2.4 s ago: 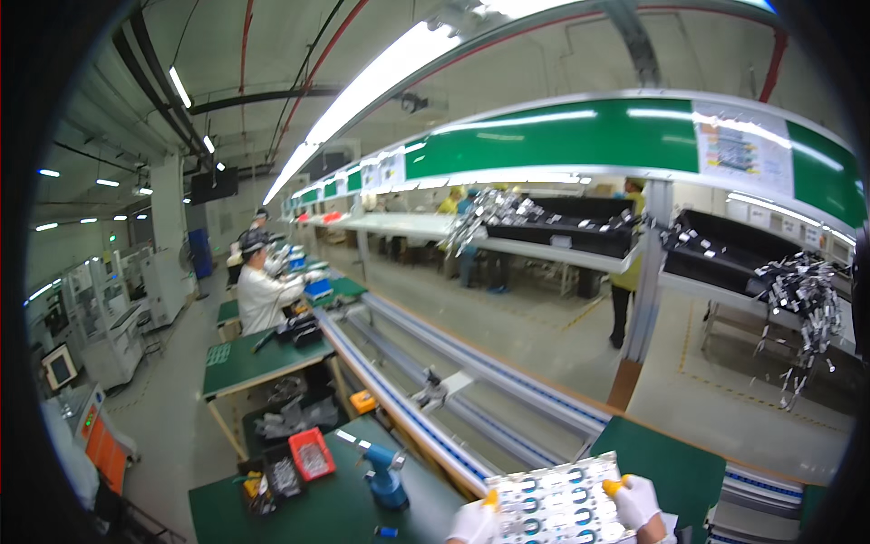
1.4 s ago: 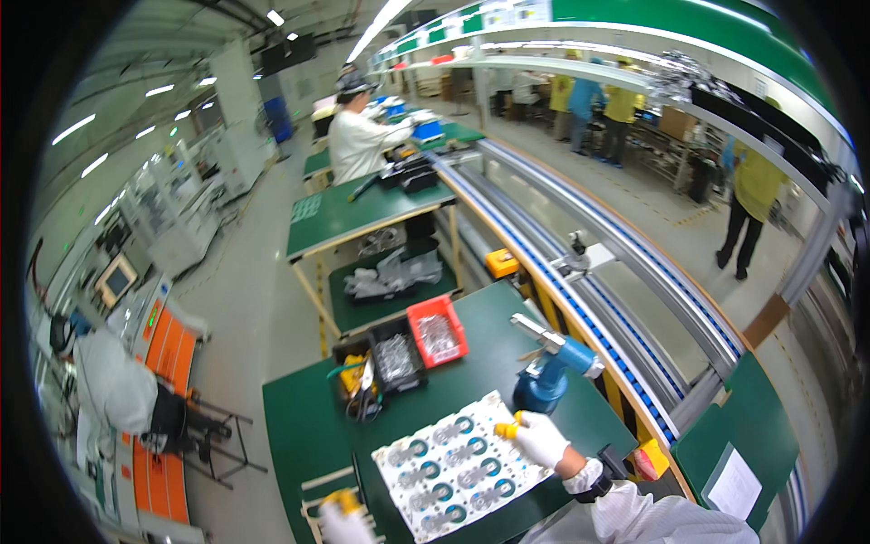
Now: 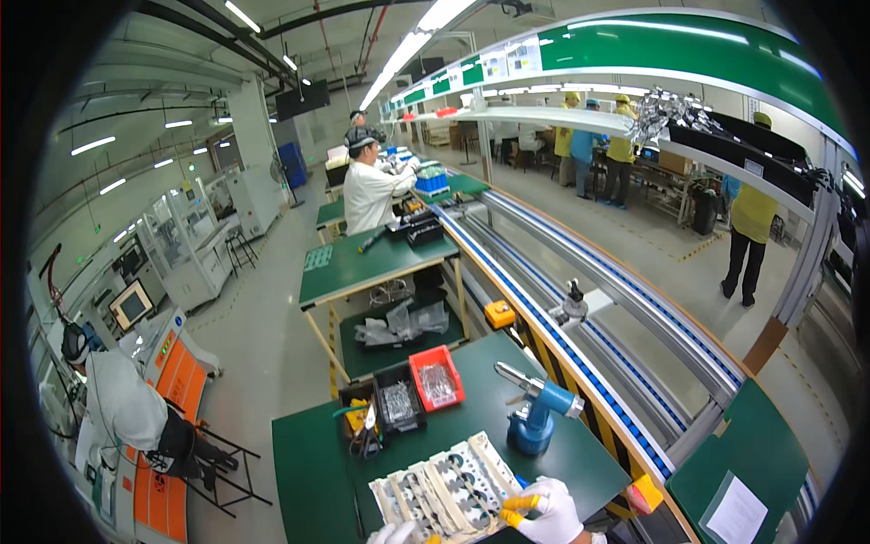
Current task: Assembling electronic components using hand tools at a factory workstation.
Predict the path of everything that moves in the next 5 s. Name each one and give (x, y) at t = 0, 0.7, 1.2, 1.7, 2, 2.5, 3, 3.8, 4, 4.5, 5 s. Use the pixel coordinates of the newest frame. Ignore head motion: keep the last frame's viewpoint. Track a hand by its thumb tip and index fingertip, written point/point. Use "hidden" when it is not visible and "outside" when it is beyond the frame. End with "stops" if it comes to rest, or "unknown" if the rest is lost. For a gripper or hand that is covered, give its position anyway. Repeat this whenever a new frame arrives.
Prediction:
cream plastic frame: (446, 495) (444, 485) (452, 477) stops
left hand: outside/(424, 535) (400, 525)/(382, 505) (444, 517)/(432, 496) (517, 514)/(512, 496) (568, 516)/(565, 507) outside/(630, 543) outside outside outside outside outside
right hand: (509, 514)/(511, 506) (511, 500)/(517, 490) (524, 493)/(526, 484) (854, 310)/(856, 302) unknown

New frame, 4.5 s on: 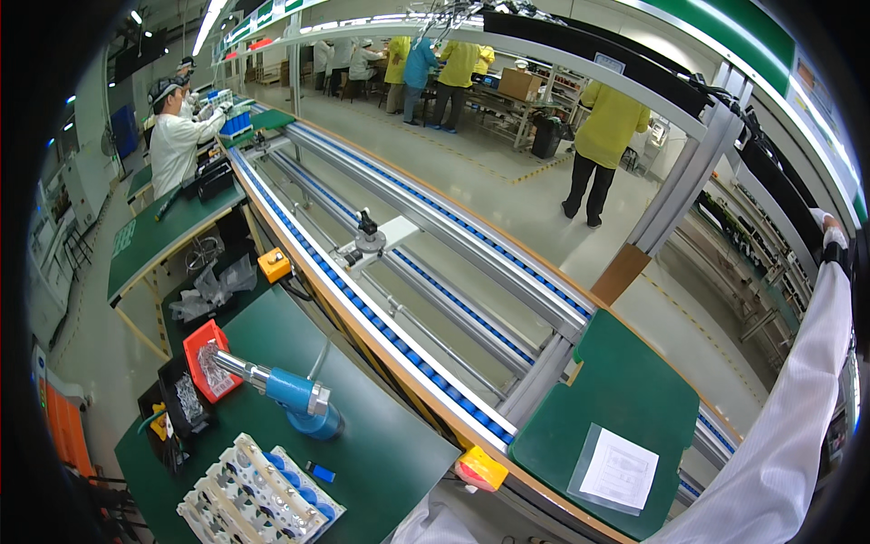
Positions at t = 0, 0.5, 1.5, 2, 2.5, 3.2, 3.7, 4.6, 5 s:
black wire harness: hidden hidden hidden (797, 169) (801, 116) (811, 106) outside (261, 495) (276, 460)
left hand: outside (479, 533)/(473, 528) (496, 527)/(489, 521) (490, 519)/(485, 514) (491, 516)/(487, 511) (493, 514)/(487, 510) outside/(393, 520) (214, 543)/(195, 514) (223, 532)/(219, 520)
right hand: (812, 196)/(820, 199) (812, 175)/(820, 178) (846, 211)/(850, 215) (817, 175)/(818, 170) (810, 141)/(806, 134) (819, 118)/(809, 101) (305, 446)/(242, 380) (271, 521)/(272, 511) (280, 481)/(288, 475)

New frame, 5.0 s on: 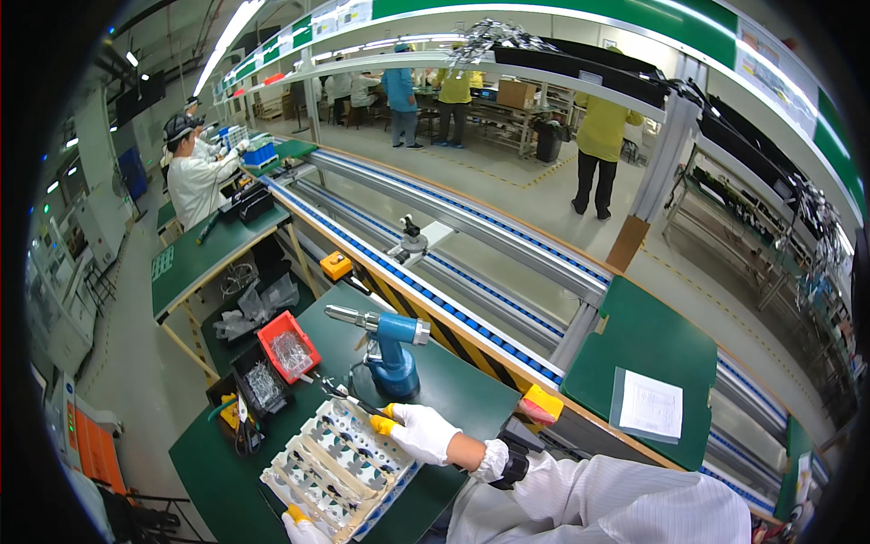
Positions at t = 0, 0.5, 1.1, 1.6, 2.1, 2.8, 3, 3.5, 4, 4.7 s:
black wire harness: (367, 407) (382, 436) (370, 442) (381, 452) (389, 456) (389, 463) (389, 462) (391, 467) (367, 472) (367, 461)
left hand: (290, 516)/(284, 508) outside/(288, 539) (327, 458)/(322, 444) (346, 503)/(324, 488) (392, 526)/(375, 509) (396, 527)/(386, 519) (403, 528)/(391, 520) (379, 521)/(367, 517) (362, 534)/(358, 525) (370, 534)/(362, 506)
right hand: (374, 423)/(376, 423) (395, 450)/(395, 450) (381, 461)/(389, 471) (386, 429)/(376, 413) (402, 430)/(393, 414) (406, 438)/(393, 424) (405, 438)/(392, 423) (412, 449)/(403, 437) (397, 508)/(392, 501) (396, 499)/(394, 493)

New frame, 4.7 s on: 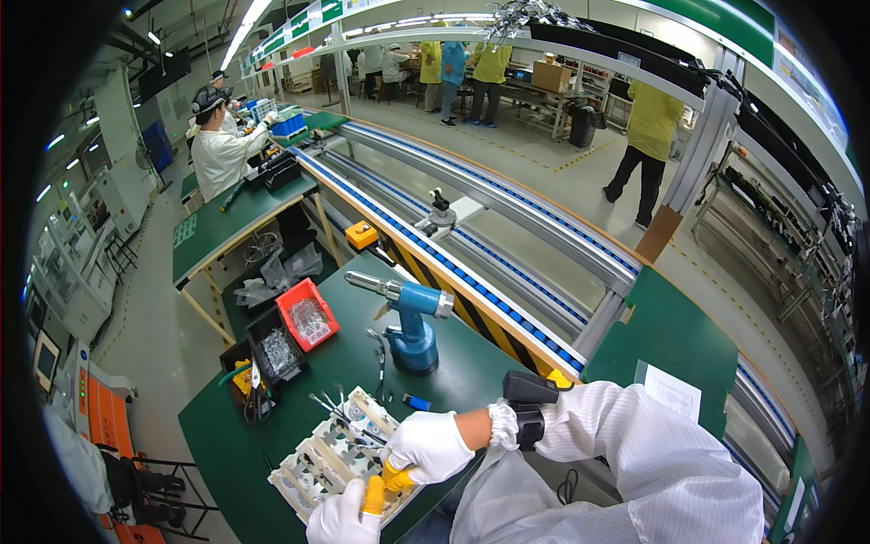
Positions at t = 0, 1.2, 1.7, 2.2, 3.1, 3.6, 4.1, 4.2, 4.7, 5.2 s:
left hand: (374, 513)/(368, 484) (383, 503)/(332, 459) (390, 492)/(330, 458) (385, 493)/(340, 463) (378, 489)/(348, 462) (386, 490)/(343, 456) stops
right hand: (404, 480)/(403, 473) (422, 479)/(414, 469) (423, 478)/(417, 474) (253, 379)/(253, 363) (235, 344)/(238, 339) (387, 488)/(376, 476) (414, 478)/(409, 470) (412, 479)/(405, 469) (410, 491)/(405, 478) (440, 359)/(445, 343)

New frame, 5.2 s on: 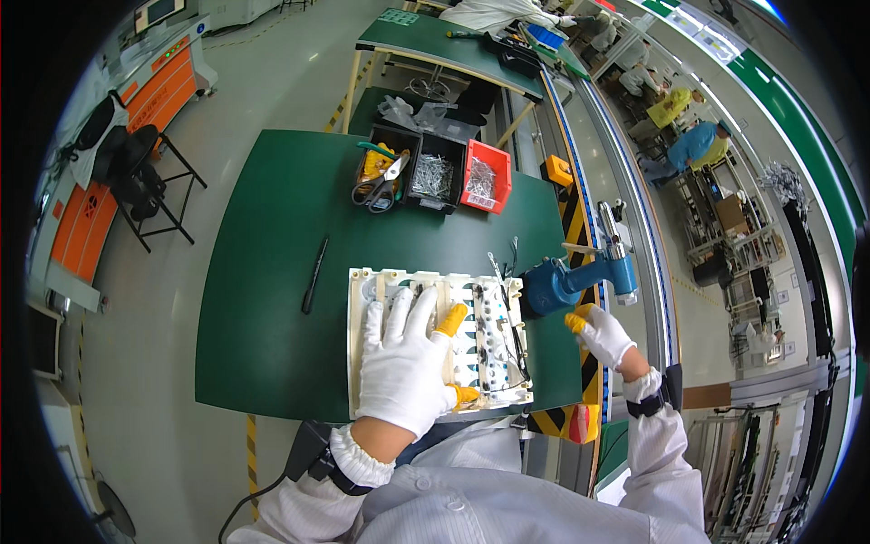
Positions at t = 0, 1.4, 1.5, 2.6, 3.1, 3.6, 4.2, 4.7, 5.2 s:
black wire harness: (519, 354) (519, 354) (519, 354) (519, 354) (525, 367) (527, 363) (519, 345) (509, 331) (518, 327)
blue pneumatic rivet gun: (582, 279) (579, 398) (577, 402) (542, 215) (554, 230) (599, 299) stops
left hand: (451, 384)/(445, 320) (465, 379)/(455, 324) (464, 377)/(453, 323) (468, 401)/(466, 355) (443, 417)/(457, 396) (445, 413)/(460, 387) (477, 341)/(475, 330) (457, 354)/(458, 347) (450, 359)/(447, 351)
right hand: (565, 319)/(572, 310) (563, 431)/(576, 409) (557, 430)/(571, 407) (517, 191)/(518, 191) (531, 204)/(532, 203) (589, 277)/(583, 266) (495, 362)/(500, 339) (494, 371)/(494, 352) (500, 370)/(502, 351)

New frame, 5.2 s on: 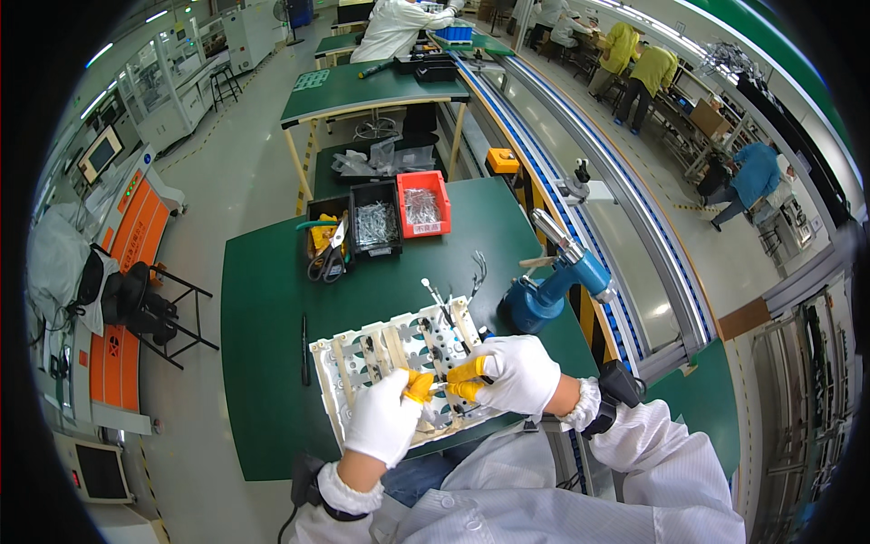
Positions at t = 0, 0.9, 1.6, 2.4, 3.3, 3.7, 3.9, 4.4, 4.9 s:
black wire harness: (464, 347) (483, 379) (480, 382) (476, 385) (473, 393) (449, 314) (486, 368) (482, 358) (473, 335)
blue pneumatic rivet gun: (555, 284) (555, 284) (555, 284) (555, 284) (555, 284) (555, 284) (555, 284) (542, 282) (541, 335)
left hand: (417, 393)/(416, 385) (446, 434)/(428, 411) (441, 432)/(423, 433) (444, 431)/(433, 422) (448, 433)/(426, 405) (447, 431)/(428, 402) (448, 432)/(433, 403) (444, 420)/(441, 408) (447, 405)/(431, 371)
right hand: (466, 389)/(463, 372) (430, 340)/(433, 326) (373, 224)/(375, 222) (433, 377)/(429, 365) (444, 381)/(442, 372) (451, 378)/(447, 367) (535, 324)/(542, 322) (512, 277)/(504, 277) (513, 367)/(526, 358)

